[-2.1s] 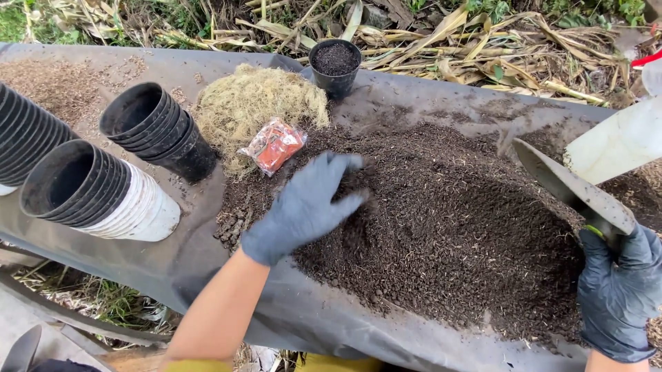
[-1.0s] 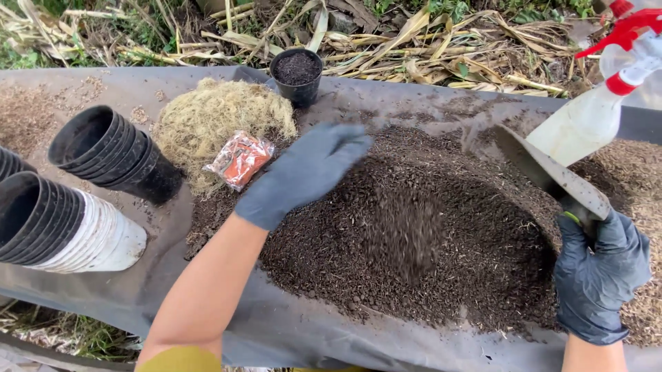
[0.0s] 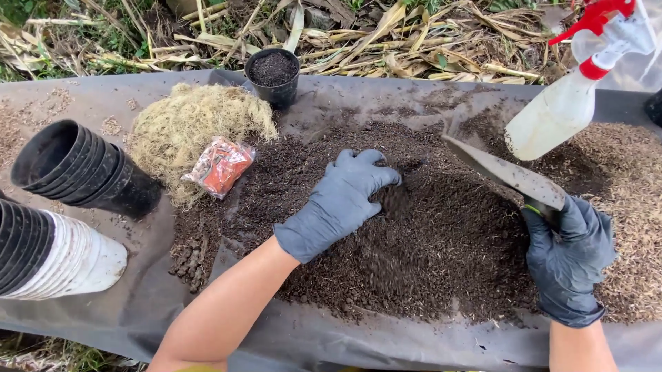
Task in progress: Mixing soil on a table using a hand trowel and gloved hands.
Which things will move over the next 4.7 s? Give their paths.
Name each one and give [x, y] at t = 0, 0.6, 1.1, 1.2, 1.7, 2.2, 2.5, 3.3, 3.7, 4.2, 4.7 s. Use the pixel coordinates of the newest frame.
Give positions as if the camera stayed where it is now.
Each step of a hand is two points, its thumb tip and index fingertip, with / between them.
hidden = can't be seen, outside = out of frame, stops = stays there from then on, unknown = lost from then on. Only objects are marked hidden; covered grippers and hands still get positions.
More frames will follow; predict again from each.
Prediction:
metal hand trowel with green handle: [520, 182] [439, 187] [474, 191] [453, 203] [495, 204] [478, 221] [453, 204] [419, 286] [449, 225] [358, 262] [476, 290]
pile of dark potting soil: [398, 222] [385, 224] [383, 224] [382, 222] [385, 223] [385, 223] [386, 224] [386, 216] [380, 220] [386, 218] [393, 217]
left hand: [377, 209]/[397, 177] [341, 178]/[353, 149] [325, 157]/[343, 137] [333, 158]/[348, 135] [338, 169]/[358, 151] [336, 165]/[355, 149] [334, 170]/[352, 159] [351, 184]/[368, 146] [286, 138]/[327, 112] [279, 133]/[327, 120] [326, 165]/[352, 145]
right hand: [529, 204]/[545, 192] [456, 197]/[467, 197] [493, 208]/[500, 190] [486, 219]/[489, 193] [520, 222]/[527, 202] [504, 237]/[509, 220] [481, 222]/[484, 206] [474, 294]/[443, 265] [469, 238]/[473, 228] [392, 271]/[389, 246] [512, 301]/[509, 269]

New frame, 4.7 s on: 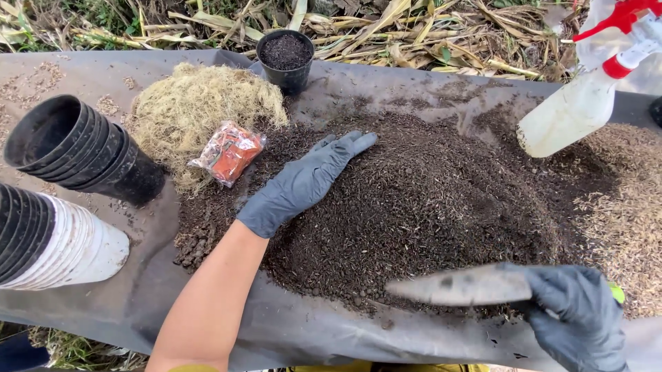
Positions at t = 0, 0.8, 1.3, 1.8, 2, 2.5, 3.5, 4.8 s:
metal hand trowel with green handle: [484, 286] [483, 194] [504, 213] [455, 192] [478, 174] [429, 118] [514, 198] [528, 199]
pile of dark potting soil: [409, 212] [404, 217] [401, 217] [399, 218] [401, 218] [412, 221] [418, 222] [412, 220]
left hand: [349, 156]/[374, 136] [383, 186]/[388, 139] [346, 218]/[371, 190] [370, 187]/[378, 138] [368, 189]/[371, 137] [327, 115]/[320, 85] [358, 202]/[373, 178] [349, 196]/[368, 154]
right hand: [520, 297]/[519, 266] [514, 205]/[513, 179] [550, 229]/[533, 200] [490, 202]/[499, 203] [505, 183]/[515, 175] [452, 130]/[453, 117] [568, 212]/[543, 182] [559, 222]/[569, 193]

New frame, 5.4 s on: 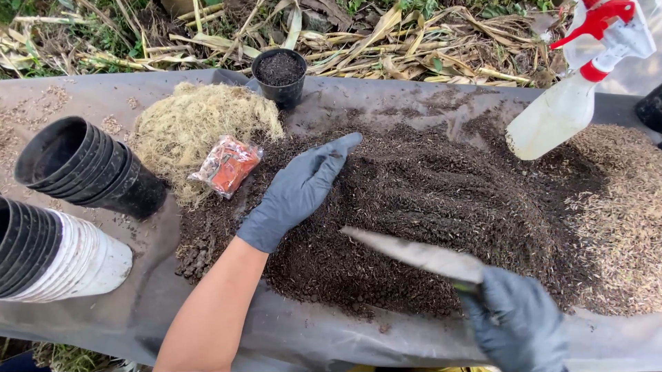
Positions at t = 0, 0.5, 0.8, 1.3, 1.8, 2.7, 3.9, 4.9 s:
metal hand trowel with green handle: [440, 262] [472, 221] [430, 317] [437, 209] [578, 221] [531, 161] [499, 191] [521, 184]
left hand: [343, 151]/[358, 133] [332, 150]/[355, 144] [339, 156]/[363, 151] [342, 157]/[374, 147] [355, 171]/[366, 142] [354, 196]/[363, 162] [343, 250]/[275, 181] [388, 205]/[405, 176]
right hand: [468, 289]/[465, 266] [490, 256]/[505, 237] [470, 334]/[467, 301] [470, 231]/[476, 201] [586, 265]/[604, 260] [548, 209]/[561, 184] [519, 210]/[531, 190] [532, 208]/[551, 183]

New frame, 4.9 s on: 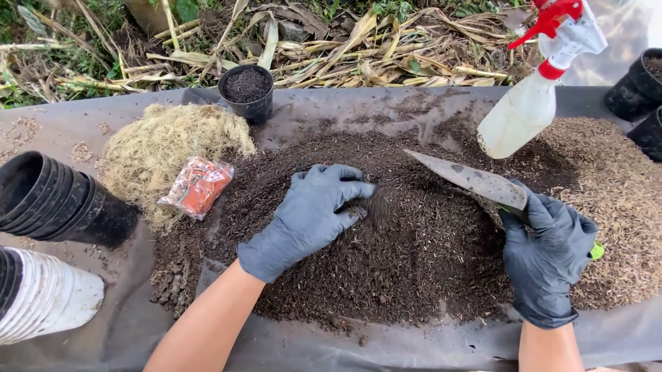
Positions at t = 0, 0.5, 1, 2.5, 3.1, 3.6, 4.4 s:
metal hand trowel with green handle: [489, 186] [496, 180] [497, 192] [497, 182] [450, 200] [461, 187] [462, 189]
left hand: [359, 217]/[373, 186] [350, 203]/[356, 187] [336, 182]/[342, 174] [329, 271]/[265, 196] [324, 224]/[329, 204] [326, 161]/[317, 134] [356, 205]/[374, 182]
right hand: [502, 209]/[517, 184] [511, 206]/[522, 189] [542, 208]/[533, 196] [509, 203]/[516, 219] [485, 214]/[497, 209] [483, 205]/[491, 178] [488, 203]/[493, 181]

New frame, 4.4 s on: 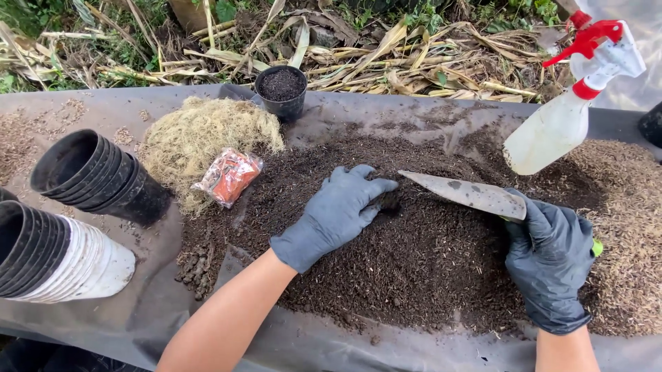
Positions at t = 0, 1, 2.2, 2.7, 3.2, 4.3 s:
metal hand trowel with green handle: [484, 198] [504, 199] [432, 229] [469, 218] [435, 327] [513, 161]
left hand: [377, 204]/[396, 184] [389, 166]/[386, 158] [332, 212]/[350, 174] [324, 193]/[337, 158] [327, 192]/[336, 159] [324, 185]/[339, 156]
right hand: [509, 214]/[516, 192] [527, 216]/[535, 200] [478, 241]/[475, 216] [503, 231]/[509, 226] [493, 351]/[465, 305] [538, 185]/[552, 182]

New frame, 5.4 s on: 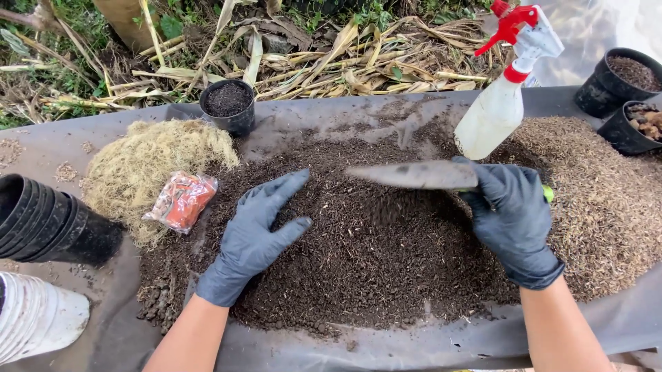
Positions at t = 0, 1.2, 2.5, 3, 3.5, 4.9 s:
metal hand trowel with green handle: [437, 176] [460, 214] [466, 200] [468, 200] [468, 202] [408, 202]
pile of dark potting soil: [357, 236] [347, 235] [358, 232] [355, 234] [356, 234] [343, 233]
left hand: [308, 220]/[306, 172] [239, 188]/[255, 170] [285, 165]/[293, 154] [340, 196]/[354, 176] [323, 193]/[329, 170] [300, 200]/[316, 155]
right hand: [458, 187]/[465, 165] [509, 224]/[492, 199] [497, 216]/[493, 193] [493, 216]/[496, 194] [493, 217]/[497, 196] [447, 205]/[433, 184]

